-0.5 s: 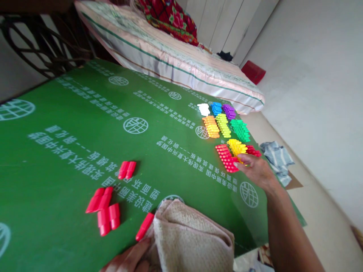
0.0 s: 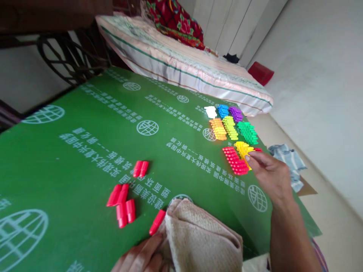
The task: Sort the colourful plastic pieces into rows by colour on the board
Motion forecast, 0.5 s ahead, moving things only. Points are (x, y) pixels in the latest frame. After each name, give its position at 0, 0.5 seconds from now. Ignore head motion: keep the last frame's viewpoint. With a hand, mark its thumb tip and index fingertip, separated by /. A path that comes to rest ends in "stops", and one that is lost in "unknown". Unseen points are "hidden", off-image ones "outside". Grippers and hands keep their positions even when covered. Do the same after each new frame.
right hand: (248, 157)/(246, 156) (157, 187)/(153, 180)

